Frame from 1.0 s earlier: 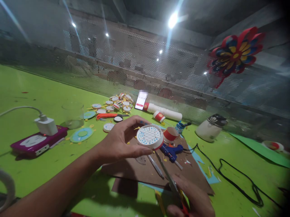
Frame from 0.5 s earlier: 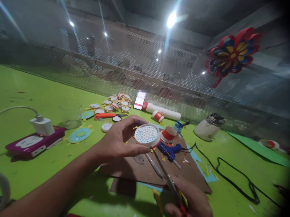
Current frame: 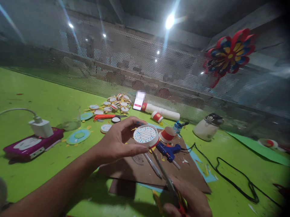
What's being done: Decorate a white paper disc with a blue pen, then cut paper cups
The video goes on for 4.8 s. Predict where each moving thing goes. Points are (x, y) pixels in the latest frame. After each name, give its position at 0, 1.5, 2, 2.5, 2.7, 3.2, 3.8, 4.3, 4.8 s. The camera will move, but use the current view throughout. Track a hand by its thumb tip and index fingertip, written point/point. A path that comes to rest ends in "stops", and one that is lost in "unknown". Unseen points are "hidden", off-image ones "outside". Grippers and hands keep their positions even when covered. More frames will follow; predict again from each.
cut paper cup piece with blue-dotted white disc: (146, 136) (143, 129) (144, 131) (144, 133) (146, 136) (147, 139) stops
red-handled scissors: (171, 186) hidden hidden (173, 180) (176, 182) (180, 186) stops
left hand: (149, 152)/(148, 127) (143, 138)/(147, 121) (143, 140)/(147, 122) (143, 145)/(149, 123) (143, 150)/(152, 124) (143, 155)/(153, 126) (143, 157)/(152, 128) (145, 157)/(153, 130) (144, 154)/(151, 127)

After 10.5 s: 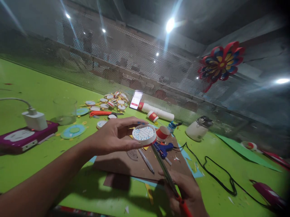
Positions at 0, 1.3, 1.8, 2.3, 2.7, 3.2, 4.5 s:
left hand: (141, 147)/(151, 126) (141, 147)/(152, 125) (142, 147)/(150, 126) (142, 146)/(150, 126) (139, 146)/(149, 131) (137, 148)/(147, 132) (138, 146)/(145, 129)
right hand: (169, 185)/(164, 177) (169, 187)/(162, 176) (169, 188)/(161, 175) (168, 186)/(161, 177) (164, 191)/(159, 182) (174, 194)/(160, 182) (175, 195)/(163, 181)

